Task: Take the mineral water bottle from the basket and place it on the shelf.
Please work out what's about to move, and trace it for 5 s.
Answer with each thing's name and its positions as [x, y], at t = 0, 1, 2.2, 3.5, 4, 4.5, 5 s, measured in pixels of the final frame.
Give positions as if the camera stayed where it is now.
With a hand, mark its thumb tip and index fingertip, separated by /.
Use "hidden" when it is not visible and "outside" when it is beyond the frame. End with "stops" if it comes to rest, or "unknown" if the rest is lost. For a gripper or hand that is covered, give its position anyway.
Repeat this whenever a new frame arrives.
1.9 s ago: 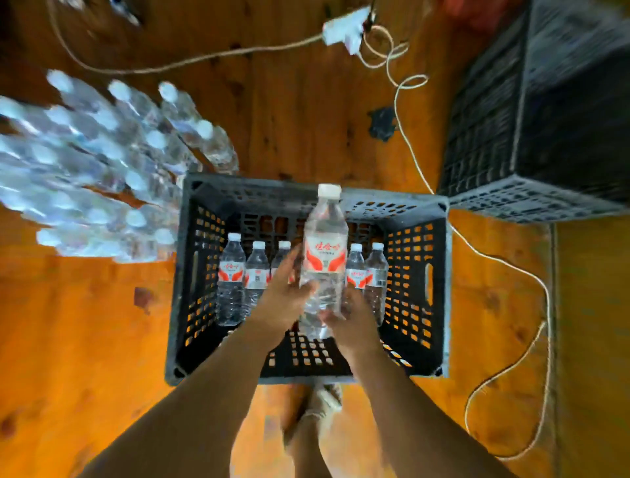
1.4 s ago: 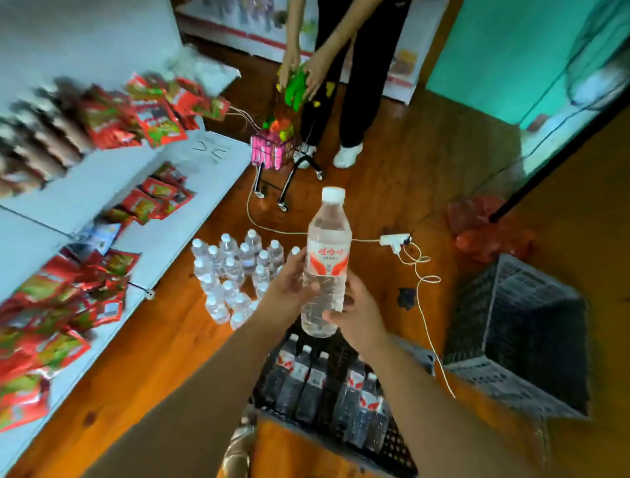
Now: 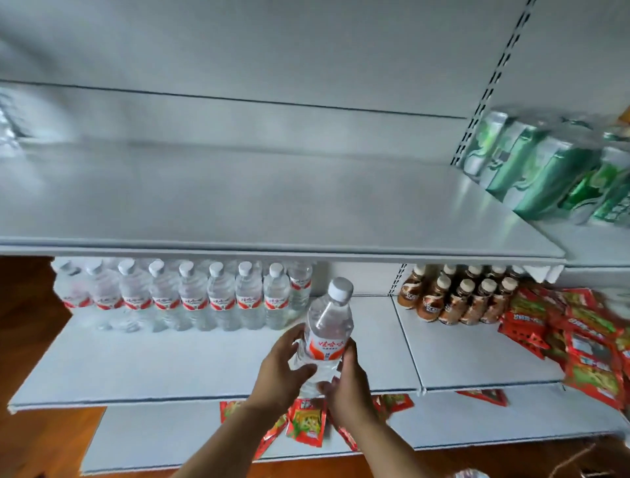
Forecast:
clear water bottle with red label: [325, 339] [302, 299] stops
left hand: [314, 368]/[309, 327] [296, 321]/[289, 307] [559, 464]/[559, 433] outside outside outside unknown
right hand: [316, 381]/[331, 336] [301, 327]/[307, 299] outside outside outside outside unknown

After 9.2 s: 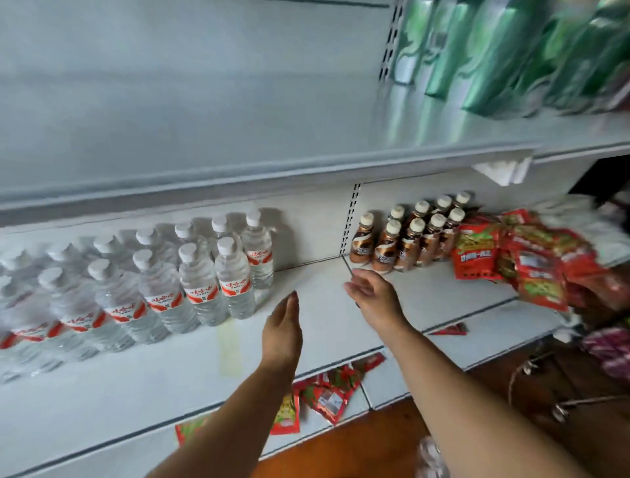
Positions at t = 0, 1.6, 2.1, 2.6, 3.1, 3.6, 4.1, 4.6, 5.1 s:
clear water bottle with red label: hidden outside outside outside hidden hidden hidden [326, 406] [294, 298]
left hand: [294, 299]/[296, 291] outside outside outside unknown
right hand: [344, 289]/[348, 277] outside outside outside unknown

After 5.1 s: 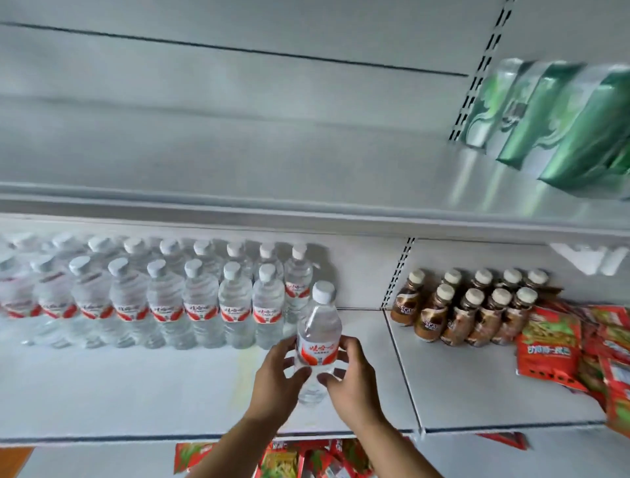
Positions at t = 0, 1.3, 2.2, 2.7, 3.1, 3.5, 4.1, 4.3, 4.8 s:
clear water bottle with red label: [318, 343] [301, 303] [293, 305] stops
left hand: [308, 370]/[304, 337] [294, 335]/[285, 317] outside unknown
right hand: [318, 377]/[328, 342] [302, 330]/[310, 315] outside unknown

